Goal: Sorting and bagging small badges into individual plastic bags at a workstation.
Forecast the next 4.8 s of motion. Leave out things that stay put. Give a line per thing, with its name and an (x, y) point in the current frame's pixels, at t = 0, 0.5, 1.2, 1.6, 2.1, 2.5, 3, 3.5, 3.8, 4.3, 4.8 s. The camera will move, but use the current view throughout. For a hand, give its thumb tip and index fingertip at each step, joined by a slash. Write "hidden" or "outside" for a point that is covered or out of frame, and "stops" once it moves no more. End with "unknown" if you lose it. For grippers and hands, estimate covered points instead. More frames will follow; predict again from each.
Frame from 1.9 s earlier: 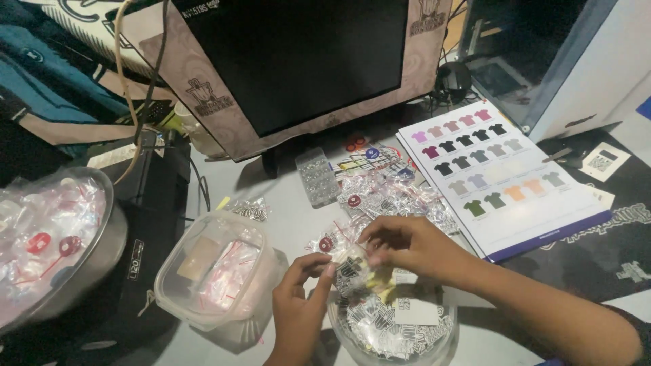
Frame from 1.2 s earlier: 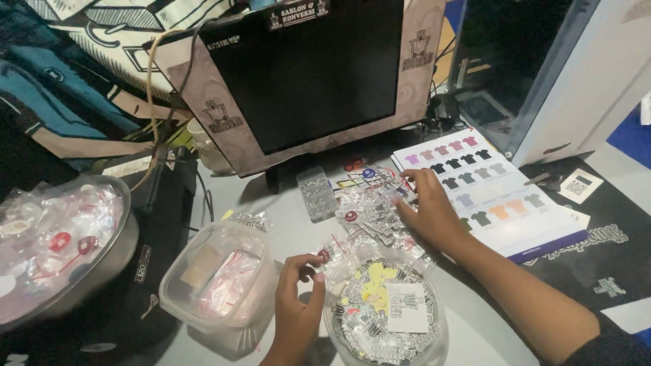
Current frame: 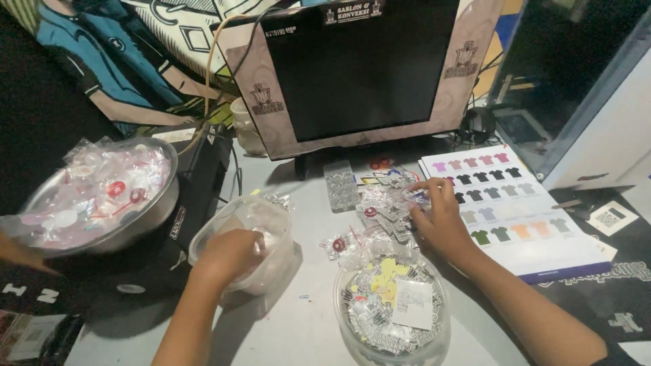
small clear zip bag: hidden hidden (363, 245) (366, 254) (362, 260) stops
left hand: (259, 258)/(261, 249) (262, 244)/(243, 235) (364, 256)/(362, 251) (369, 262)/(365, 259) (377, 276)/(377, 255) (374, 271)/(376, 251) (376, 275)/(371, 247) (377, 275)/(369, 245) (384, 280)/(369, 247) (377, 274)/(368, 247) (377, 272)/(366, 243)
right hand: (410, 209)/(411, 192) (413, 212)/(413, 193) (409, 202)/(408, 193) (374, 265)/(370, 249) (377, 270)/(371, 253) (379, 257)/(375, 253) (375, 265)/(380, 259) (381, 266)/(374, 255) (375, 270)/(377, 259) (376, 261)/(372, 263) (392, 244)/(387, 249)

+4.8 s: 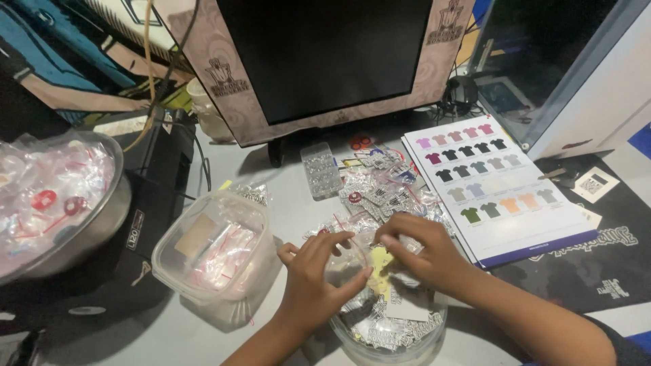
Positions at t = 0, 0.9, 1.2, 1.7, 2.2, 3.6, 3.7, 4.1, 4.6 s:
black-and-white logo badge: hidden hidden hidden hidden (369, 264) (366, 249) (367, 247) (364, 252) (365, 262)
left hand: (368, 273)/(353, 241) (359, 262)/(346, 229) (359, 263)/(345, 232) (356, 262)/(343, 230) (362, 267)/(348, 233) (366, 271)/(355, 239) (367, 272)/(355, 240) (367, 267)/(354, 239) (367, 273)/(363, 245)
right hand: (383, 240)/(377, 245) (367, 276)/(371, 273) (359, 306)/(361, 283) (365, 286)/(372, 278) (370, 258)/(360, 258) (372, 249)/(374, 252) (376, 244)/(373, 245) (370, 258)/(375, 259) (372, 262)/(379, 263)

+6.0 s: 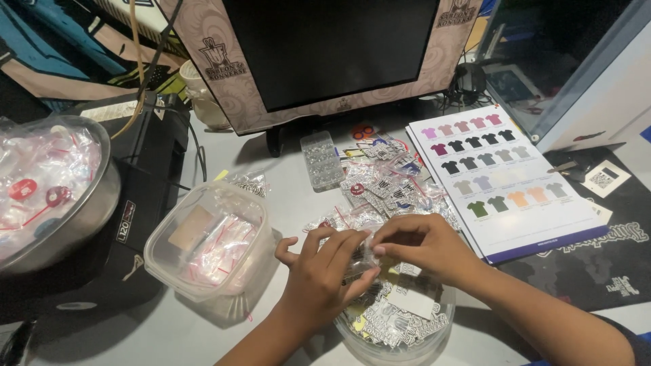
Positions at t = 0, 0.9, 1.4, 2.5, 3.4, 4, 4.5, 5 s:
small clear zip bag: (360, 257) (349, 248) (352, 248) (354, 250) (363, 260) (367, 265) (369, 266) (366, 260)
black-and-white logo badge: hidden hidden hidden (377, 256) (385, 239) (387, 246) (386, 253) (372, 258)
left hand: (374, 267)/(365, 234) (371, 265)/(352, 225) (369, 262)/(352, 229) (369, 261)/(352, 229) (380, 275)/(368, 238) (385, 279)/(371, 246) (387, 276)/(375, 248) (384, 272)/(370, 238)
right hand: (375, 251)/(370, 245) (371, 274)/(375, 267) (369, 283)/(361, 260) (376, 257)/(371, 256) (375, 251)/(374, 236) (372, 256)/(381, 255) (382, 261)/(376, 263) (372, 251)/(359, 251)

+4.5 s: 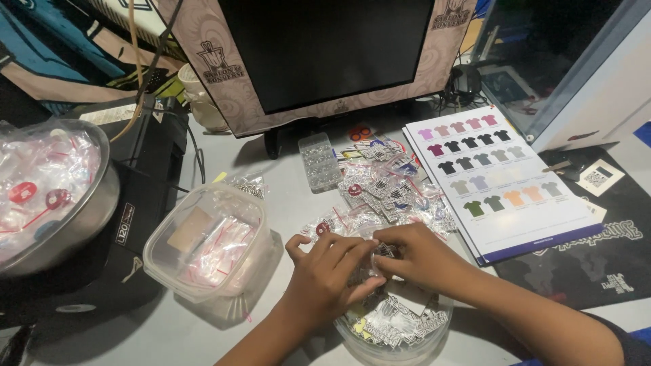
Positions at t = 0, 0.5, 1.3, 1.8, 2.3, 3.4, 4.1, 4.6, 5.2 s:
small clear zip bag: (366, 265) (363, 259) (362, 258) (359, 248) (361, 238) (359, 238) (390, 188) (390, 186) (378, 191)
black-and-white logo badge: hidden hidden hidden (359, 252) (360, 244) (355, 244) (388, 193) hidden hidden
black-and-white logo badge: (382, 253) (369, 257) (364, 257) hidden hidden hidden hidden hidden hidden
left hand: (384, 276)/(372, 247) (381, 272)/(367, 237) (383, 274)/(369, 235) (345, 242)/(346, 222) (343, 237)/(338, 218) (339, 235)/(337, 224) (324, 228)/(321, 220) (275, 226)/(278, 217) (217, 259)/(222, 238)
right hand: (379, 261)/(373, 263) (369, 251)/(356, 251) (371, 253)/(361, 256) (372, 245)/(388, 250) (374, 238)/(382, 245) (383, 236)/(376, 236) (410, 182)/(406, 173) (401, 187)/(399, 159) (411, 188)/(391, 178)

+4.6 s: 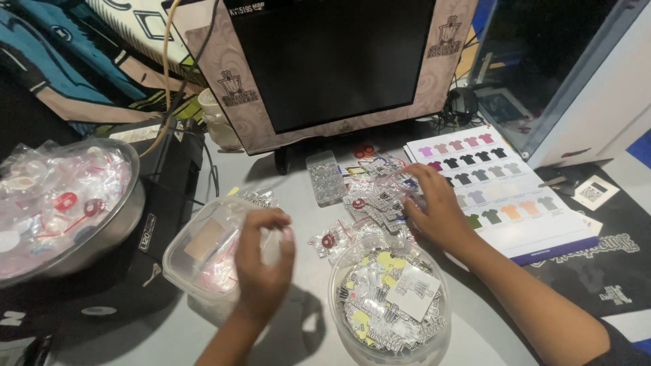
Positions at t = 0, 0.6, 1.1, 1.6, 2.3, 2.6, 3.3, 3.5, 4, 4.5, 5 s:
small clear zip bag: hidden hidden hidden (329, 232) (361, 248) (361, 258) (358, 263) (358, 264) (360, 266) (350, 258) (353, 259)
left hand: (285, 231)/(288, 222) (230, 265)/(235, 246) (215, 221)/(216, 219) (333, 251)/(325, 249) (352, 257)/(350, 239) (374, 274)/(359, 236) (371, 268)/(359, 242) stops
right hand: (402, 199)/(399, 173) (411, 200)/(392, 191) (408, 202)/(398, 193) (392, 219)/(388, 206) (385, 242)/(381, 237) (378, 256)/(379, 251) (374, 263)/(370, 256) (376, 266)/(367, 258) (374, 270)/(364, 268) (371, 280)/(369, 257) (376, 266)/(380, 266)

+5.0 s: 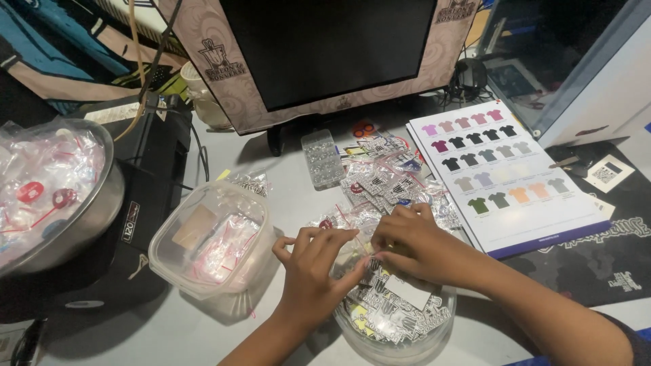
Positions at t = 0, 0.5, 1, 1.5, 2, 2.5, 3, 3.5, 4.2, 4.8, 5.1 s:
small clear zip bag: (351, 252) (351, 253) (355, 254) (359, 261) (363, 262) (362, 262) (363, 261) (373, 266) (375, 266) (374, 264) (372, 260)
black-and-white logo badge: (374, 264) (391, 228) (385, 243) (379, 247) (383, 244) (384, 240) (382, 239) (386, 245) (380, 262) (379, 263) (377, 258)
left hand: (367, 261)/(357, 237) (366, 260)/(356, 235) (368, 262)/(356, 233) (375, 271)/(364, 237) (376, 273)/(365, 239) (377, 271)/(365, 237) (377, 270)/(366, 239) (388, 275)/(372, 246) (385, 272)/(371, 243) (370, 262)/(367, 261) (365, 256)/(360, 256)
right hand: (375, 258)/(380, 258) (390, 222)/(396, 220) (390, 232)/(386, 230) (377, 254)/(384, 239) (376, 254)/(382, 238) (375, 252)/(383, 239) (375, 253)/(383, 235) (382, 258)/(371, 252) (376, 258)/(380, 254) (377, 263)/(381, 259) (380, 251)/(373, 254)

